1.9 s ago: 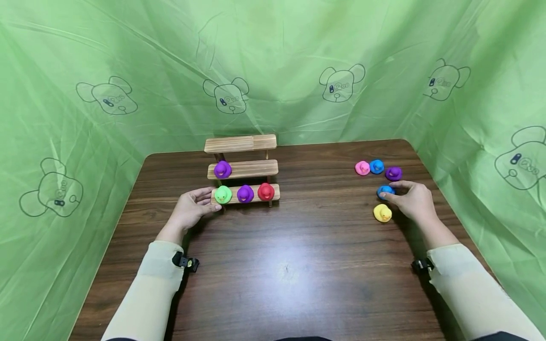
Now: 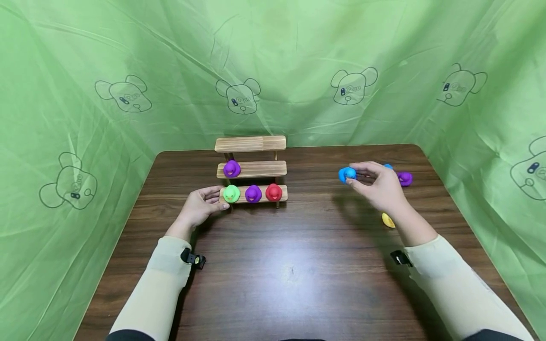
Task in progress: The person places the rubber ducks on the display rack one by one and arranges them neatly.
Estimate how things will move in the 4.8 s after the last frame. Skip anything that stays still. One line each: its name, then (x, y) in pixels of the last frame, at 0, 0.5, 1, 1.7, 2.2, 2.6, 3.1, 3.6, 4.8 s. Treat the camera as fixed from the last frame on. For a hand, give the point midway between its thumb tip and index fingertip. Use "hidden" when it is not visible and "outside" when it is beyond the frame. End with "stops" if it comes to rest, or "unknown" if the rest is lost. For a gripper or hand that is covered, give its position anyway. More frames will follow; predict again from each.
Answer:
blue rubber duck: (347, 174) (320, 168) (295, 166) (270, 166) (256, 167) (253, 168) stops
right hand: (349, 174) (321, 166) (294, 163) (267, 163) (253, 165) (248, 166) (248, 166) (267, 165) (353, 182)

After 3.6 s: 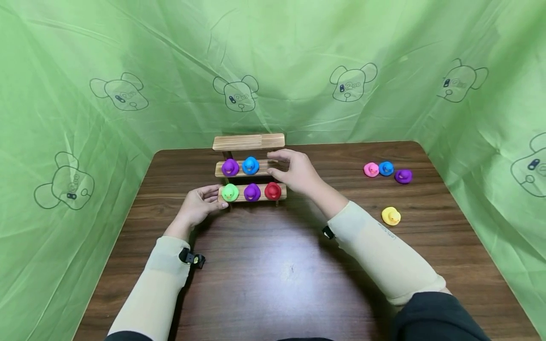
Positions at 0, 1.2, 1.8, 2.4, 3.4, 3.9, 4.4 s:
yellow rubber duck: (391, 216) (391, 216) (391, 216) (392, 215) (392, 212) (380, 201) (345, 187)
right hand: (266, 163) (352, 180) (389, 200) (393, 214) (393, 214) (380, 202) (346, 186)

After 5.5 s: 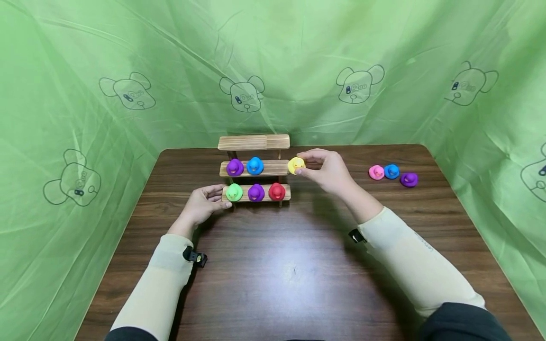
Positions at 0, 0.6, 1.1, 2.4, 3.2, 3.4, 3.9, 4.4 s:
yellow rubber duck: (296, 166) (280, 166) stops
right hand: (295, 164) (277, 163) (273, 165) (298, 165) (364, 166) (372, 166) stops

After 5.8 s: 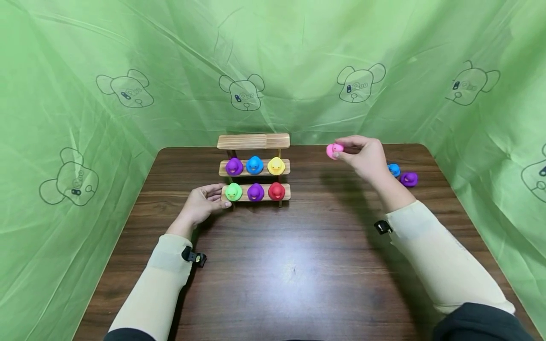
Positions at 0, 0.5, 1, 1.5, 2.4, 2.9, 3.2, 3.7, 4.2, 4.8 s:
pink rubber duck: (334, 151) (296, 140) (262, 136) (239, 136) stops
right hand: (335, 147) (295, 136) (257, 132) (233, 131) (233, 132) (267, 136) (298, 138) (353, 146) (407, 163) (412, 176)

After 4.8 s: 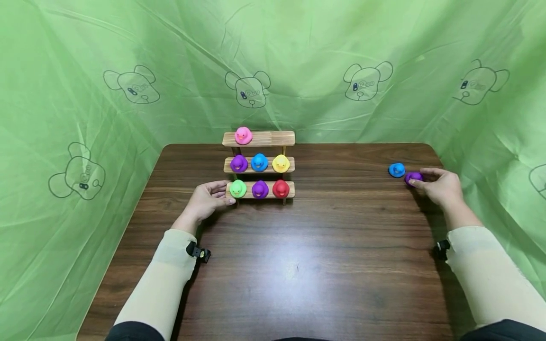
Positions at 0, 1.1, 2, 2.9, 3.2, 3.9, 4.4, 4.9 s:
purple rubber duck: (414, 178) (413, 178) (388, 156) (308, 136) (289, 134) (263, 135) stops
right hand: (417, 175) (414, 179) (392, 154) (308, 135) (287, 132) (259, 132) (259, 133) (270, 131)

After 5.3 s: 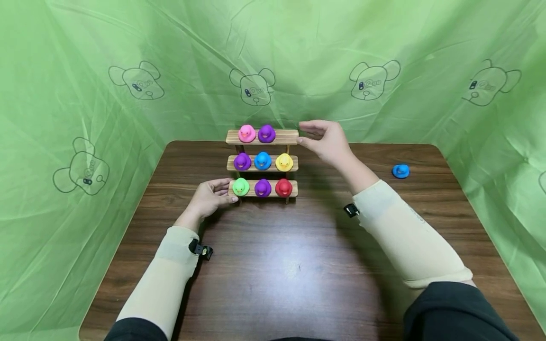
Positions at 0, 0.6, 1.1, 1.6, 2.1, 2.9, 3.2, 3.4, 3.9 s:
blue rubber duck: (400, 171) (400, 171) (400, 171) (400, 171) (400, 171) (400, 169) (392, 163) (380, 157) (361, 148)
right hand: (297, 131) (353, 146) (395, 159) (407, 165) (402, 167) (401, 166) (394, 160) (382, 155) (361, 145)

